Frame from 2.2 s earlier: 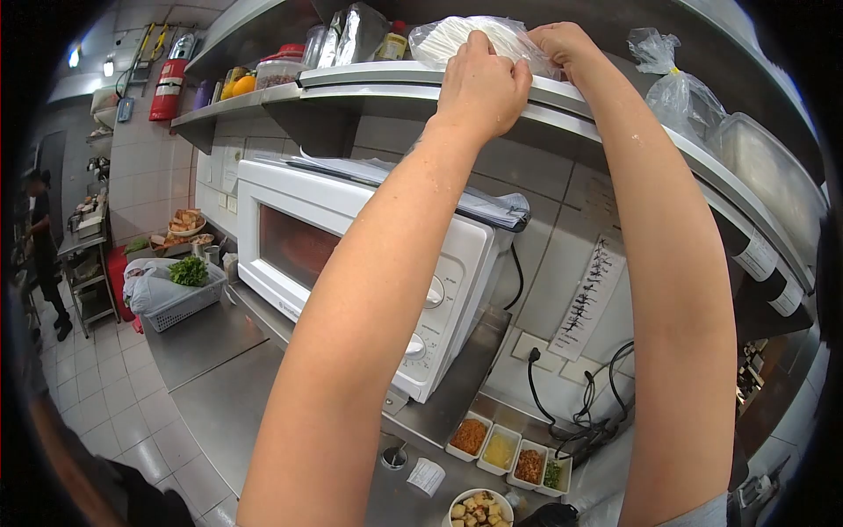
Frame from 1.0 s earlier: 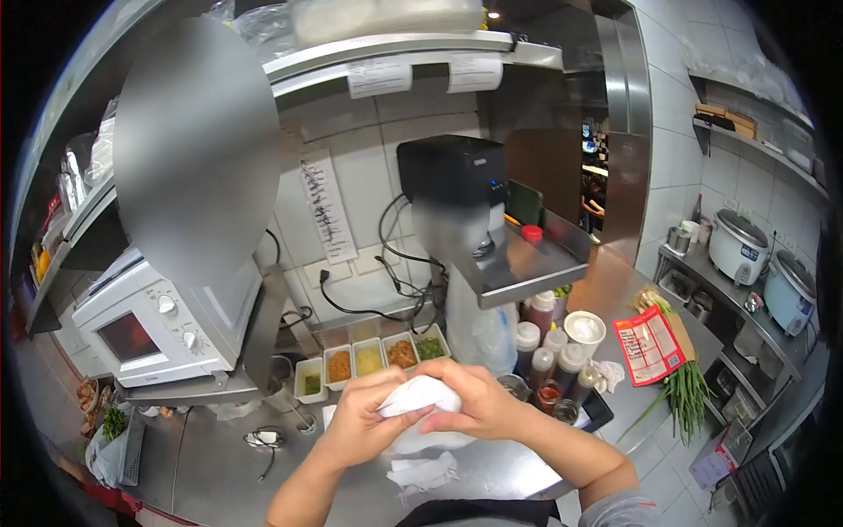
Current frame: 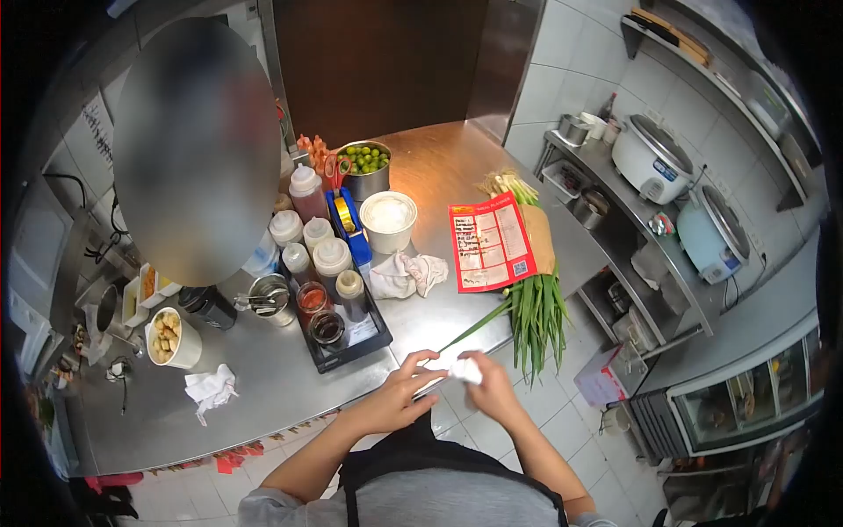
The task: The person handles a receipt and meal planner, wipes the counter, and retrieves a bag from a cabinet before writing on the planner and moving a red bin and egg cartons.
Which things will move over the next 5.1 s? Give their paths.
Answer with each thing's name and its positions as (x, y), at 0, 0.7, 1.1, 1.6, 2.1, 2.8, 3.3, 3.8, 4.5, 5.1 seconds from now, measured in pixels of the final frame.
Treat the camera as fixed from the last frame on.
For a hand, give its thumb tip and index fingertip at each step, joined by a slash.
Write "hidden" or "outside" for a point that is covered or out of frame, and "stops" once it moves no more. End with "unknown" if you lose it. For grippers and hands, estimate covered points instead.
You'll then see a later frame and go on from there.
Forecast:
white paper napkin: (457, 370) (581, 274) (576, 242) (526, 222) (477, 227) (460, 238) (459, 239) (459, 240) (495, 226) (490, 224)
spring onions wrapped in brown paper: (535, 261) (550, 238) (535, 217) (531, 207) stops
left hand: (435, 399)/(448, 378) (476, 302)/(483, 289) (487, 265)/(485, 238) (522, 281)/(504, 253) (470, 267)/(439, 232) unknown
right hand: (464, 377)/(462, 357) (588, 280)/(591, 253) (583, 245)/(583, 219) (526, 225)/(521, 216) (474, 227)/(469, 222) (462, 238)/(457, 239) (461, 239)/(457, 240) (461, 240)/(455, 240) (492, 224)/(487, 220) (488, 225)/(482, 220)

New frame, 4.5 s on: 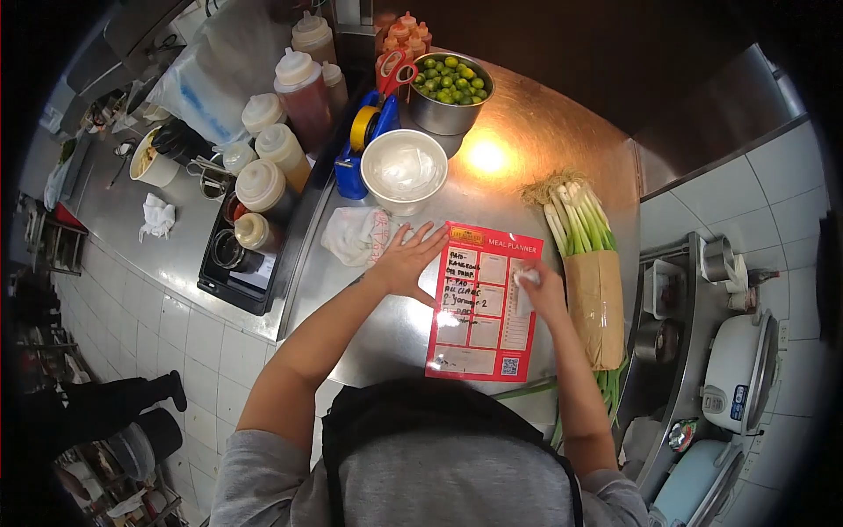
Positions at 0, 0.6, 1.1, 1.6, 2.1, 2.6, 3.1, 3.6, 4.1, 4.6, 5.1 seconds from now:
white paper napkin: (526, 285) (526, 274) (529, 271) (530, 272) (528, 272) (527, 272) (519, 301) (523, 308) (519, 307) (490, 290) (491, 294)
red meal planner board: (483, 302) (492, 295) (491, 296) hidden hidden hidden (466, 288) stops
right hand: (524, 279)/(524, 268) (523, 272)/(522, 262) (522, 273)/(528, 264) (523, 272)/(528, 265) (524, 274)/(527, 263) (523, 271)/(528, 265) (519, 288)/(527, 283) (522, 294)/(529, 292) (522, 292)/(529, 290) (492, 296)/(492, 294) (496, 298)/(496, 295)

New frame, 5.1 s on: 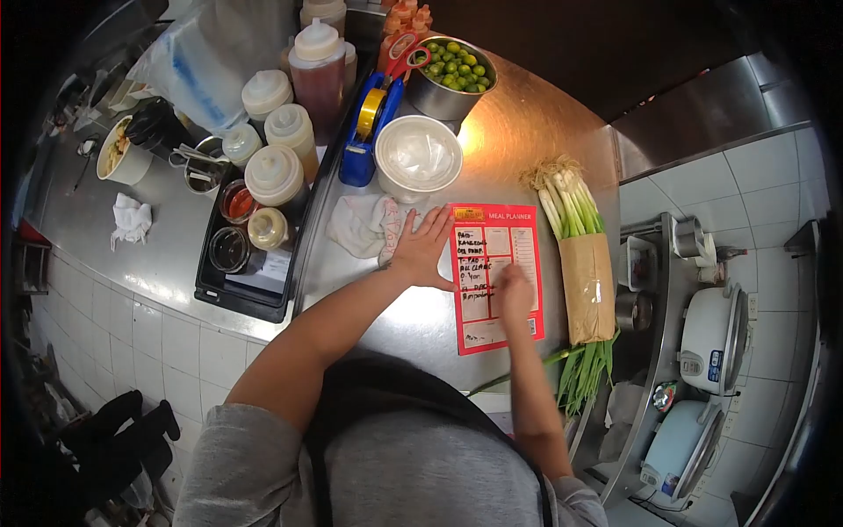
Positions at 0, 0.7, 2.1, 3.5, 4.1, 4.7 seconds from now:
white paper napkin: (498, 277) (501, 290) (469, 284) (471, 262) (468, 263) (478, 265)
right hand: (504, 280)/(503, 277) (508, 290)/(507, 287) (472, 286)/(471, 285) (474, 265)/(476, 263) (470, 261)/(471, 259) (477, 266)/(477, 260)

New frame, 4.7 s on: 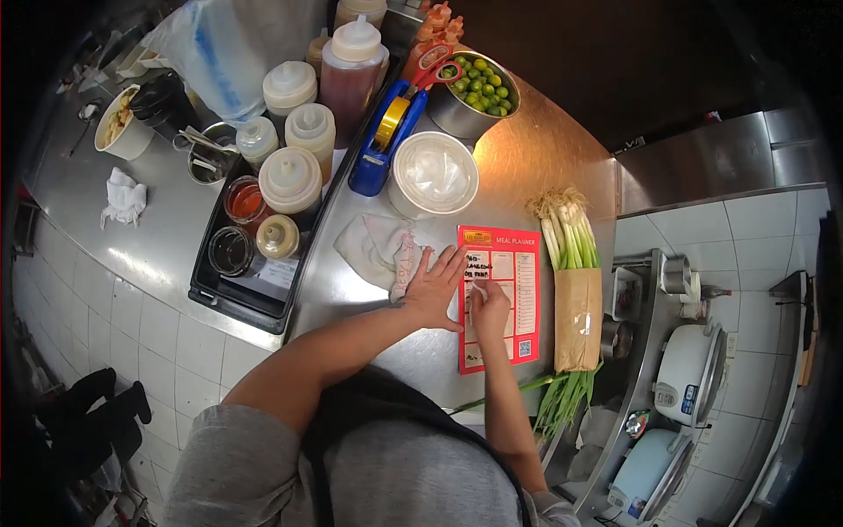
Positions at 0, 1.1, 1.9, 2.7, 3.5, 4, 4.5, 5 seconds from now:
white paper napkin: (478, 290) (487, 288) (474, 283) (469, 309) (484, 310) (489, 356) (492, 340) (475, 323)
right hand: (478, 290)/(478, 285) (489, 291)/(488, 286) (476, 287)/(477, 284) (472, 310)/(470, 304) (484, 310)/(483, 304) (494, 352)/(494, 350) (494, 339)/(492, 337) (478, 322)/(478, 318)

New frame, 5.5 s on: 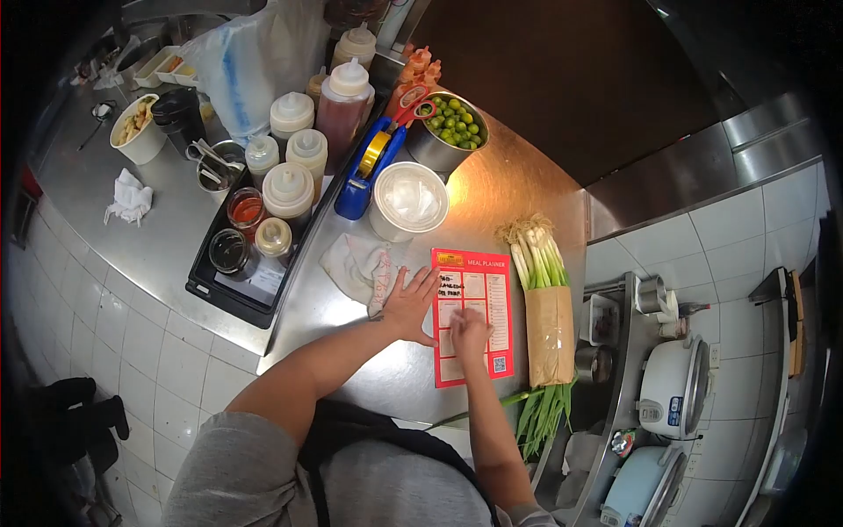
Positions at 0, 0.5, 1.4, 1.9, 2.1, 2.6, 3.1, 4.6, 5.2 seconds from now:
white paper napkin: (457, 319) (452, 328) (473, 305) (476, 279) (477, 293) (475, 313) (476, 320) (398, 354) (398, 354)
right hand: (457, 320)/(456, 317) (456, 327)/(456, 324) (474, 308)/(473, 303) (479, 279)/(479, 276) (478, 299)/(478, 295) (475, 311)/(474, 305) (480, 327)/(477, 321) (353, 135)/(338, 95) unknown

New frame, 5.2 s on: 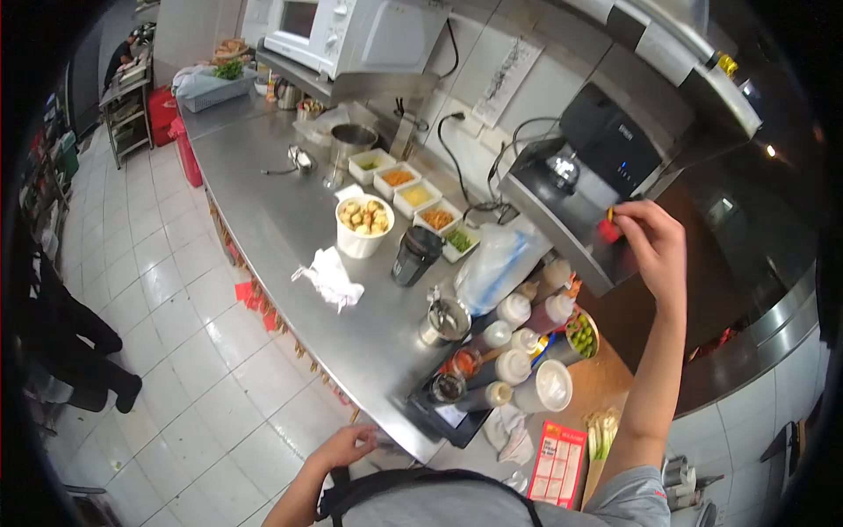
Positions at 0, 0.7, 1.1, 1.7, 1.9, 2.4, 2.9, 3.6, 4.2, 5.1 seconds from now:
white paper napkin: (516, 482) (516, 482) (516, 482) (492, 518) outside hidden hidden hidden hidden hidden
white marker pen: hidden hidden hidden hidden hidden hidden hidden hidden (427, 487) outside
left hand: (375, 446)/(376, 430) (383, 411)/(389, 395) (403, 445)/(413, 424) outside outside outside outside outside outside outside
right hand: (626, 221)/(622, 213) (661, 421)/(660, 413) (620, 465)/(617, 457) (501, 522)/(496, 510) outside (428, 514)/(431, 497) (443, 483)/(458, 470) outside/(421, 516) (427, 492)/(431, 486) outside

